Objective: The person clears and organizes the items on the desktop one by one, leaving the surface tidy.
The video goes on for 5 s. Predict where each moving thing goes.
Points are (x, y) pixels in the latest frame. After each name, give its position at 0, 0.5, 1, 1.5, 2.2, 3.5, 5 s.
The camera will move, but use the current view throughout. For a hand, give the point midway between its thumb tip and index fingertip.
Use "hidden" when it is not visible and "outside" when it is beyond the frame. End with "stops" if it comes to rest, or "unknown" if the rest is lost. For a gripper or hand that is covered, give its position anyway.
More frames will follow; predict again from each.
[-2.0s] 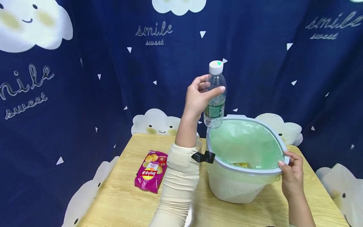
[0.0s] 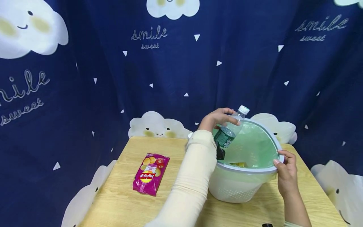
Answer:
clear plastic bottle with green label: (229, 131) (237, 154) stops
left hand: (240, 119) (240, 123) (240, 121) (236, 118) (225, 126) (198, 136) (191, 148)

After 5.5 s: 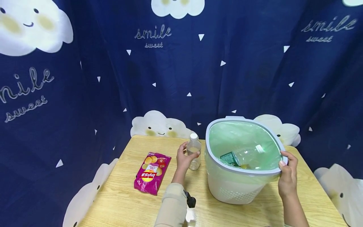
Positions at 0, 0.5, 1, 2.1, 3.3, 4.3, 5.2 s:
clear plastic bottle with red and white label: (194, 152) (192, 152) (191, 144) (193, 131) (192, 116) (213, 103) (222, 108)
left hand: (195, 147) (192, 146) (189, 138) (191, 124) (190, 110) (211, 95) (222, 99)

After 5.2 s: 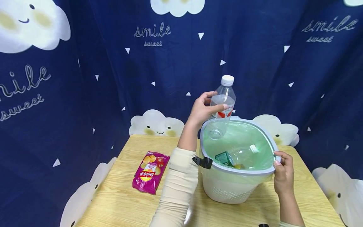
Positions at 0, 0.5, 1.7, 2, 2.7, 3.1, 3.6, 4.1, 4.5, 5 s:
clear plastic bottle with red and white label: (222, 108) (224, 112) (232, 136) (237, 138) (238, 157) hidden hidden hidden hidden hidden
left hand: (222, 99) (227, 102) (235, 125) (241, 127) (243, 145) (242, 140) (235, 132) (229, 134) (220, 135) (202, 144)

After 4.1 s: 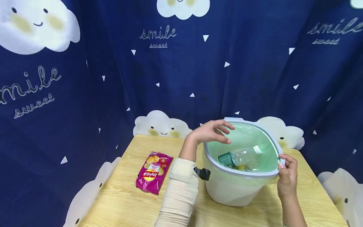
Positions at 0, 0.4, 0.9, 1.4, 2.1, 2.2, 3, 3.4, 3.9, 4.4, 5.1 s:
left hand: (233, 135) (224, 136) (206, 145) (191, 156) (170, 163) (164, 163) (151, 165) (147, 166) (146, 168) (144, 169) (147, 170)

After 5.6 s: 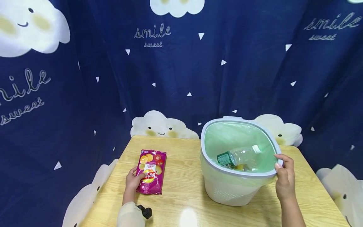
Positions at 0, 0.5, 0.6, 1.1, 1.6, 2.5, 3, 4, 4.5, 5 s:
magenta Lay's chip bag: (151, 172) (150, 173) (151, 172) (153, 173) (154, 173) (161, 166) (169, 161) (173, 143) (173, 135) (177, 126)
left hand: (143, 170) (142, 170) (141, 170) (143, 171) (144, 172) (150, 166) (158, 161) (164, 145) (164, 139) (165, 129)

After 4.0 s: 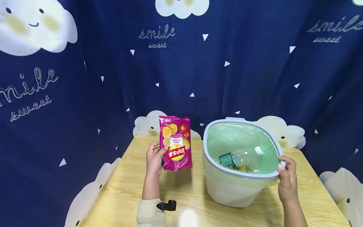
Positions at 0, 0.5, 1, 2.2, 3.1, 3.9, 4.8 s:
magenta Lay's chip bag: (176, 143) (176, 134) (180, 126) (194, 111) (209, 98) (233, 98) (245, 119)
left hand: (166, 145) (167, 138) (168, 129) (182, 115) (195, 102) (217, 99) (233, 112)

